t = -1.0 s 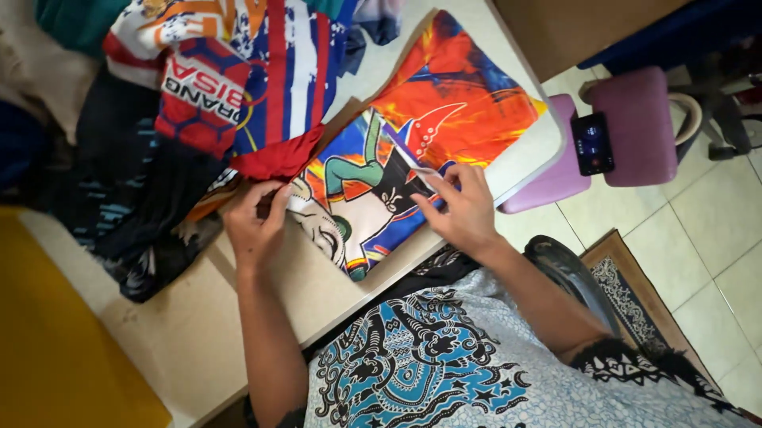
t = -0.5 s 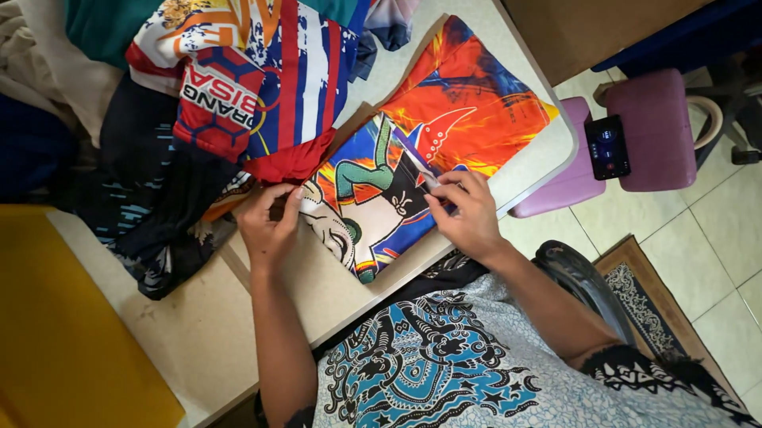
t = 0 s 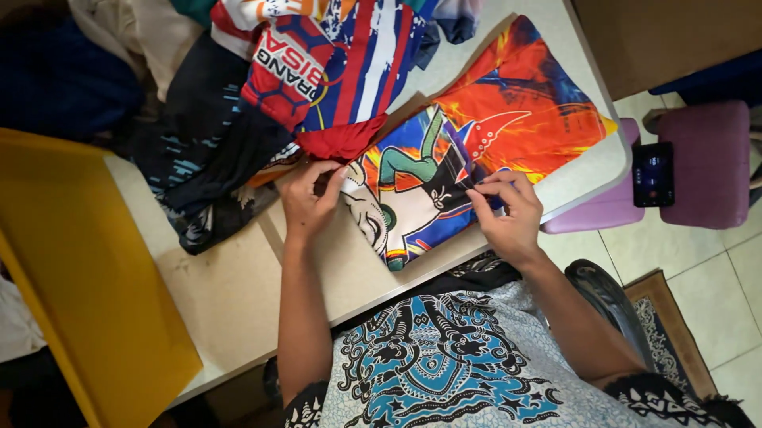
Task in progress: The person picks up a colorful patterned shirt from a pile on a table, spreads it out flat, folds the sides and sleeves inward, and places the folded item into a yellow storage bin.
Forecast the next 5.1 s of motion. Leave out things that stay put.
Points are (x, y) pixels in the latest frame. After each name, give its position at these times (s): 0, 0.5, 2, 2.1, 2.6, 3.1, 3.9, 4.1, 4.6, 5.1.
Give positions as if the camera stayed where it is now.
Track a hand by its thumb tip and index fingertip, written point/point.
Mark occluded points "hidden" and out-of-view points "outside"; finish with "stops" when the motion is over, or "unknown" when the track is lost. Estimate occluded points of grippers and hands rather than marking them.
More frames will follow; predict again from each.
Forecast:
colorful orange cartoon-print shirt: (470, 143) (465, 149) (479, 145) (478, 144) (460, 146) (455, 157) (425, 166) (417, 184) (441, 187) (458, 168)
left hand: (342, 169)/(335, 166) (344, 171)/(337, 168) (456, 111)/(452, 90) (445, 121)/(442, 96) (390, 224)/(360, 173) (314, 210)/(329, 176) (305, 198)/(302, 187) (300, 196)/(294, 184) (372, 159)/(374, 137) (467, 106)/(459, 59)
right hand: (470, 194)/(478, 189) (471, 193)/(478, 189) (499, 197)/(516, 180) (501, 193)/(523, 172) (405, 190)/(401, 145) (414, 206)/(408, 179) (376, 269)/(357, 251) (385, 272)/(362, 265) (492, 238)/(472, 235) (543, 162)/(553, 147)

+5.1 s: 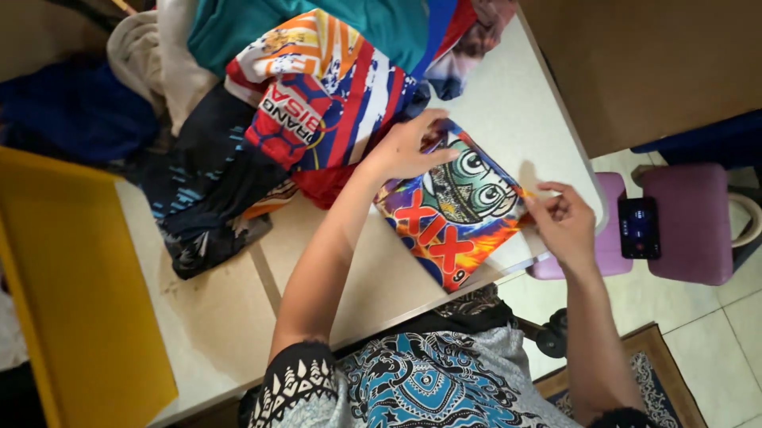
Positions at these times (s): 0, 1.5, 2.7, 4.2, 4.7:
colorful orange cartoon-print shirt: (450, 204) (462, 187) (461, 194) outside outside
left hand: (455, 150)/(447, 108) (401, 170)/(398, 166) (450, 111)/(433, 109) outside outside
right hand: (530, 199)/(539, 185) (527, 178)/(533, 171) (521, 184)/(530, 168) outside/(121, 419) outside

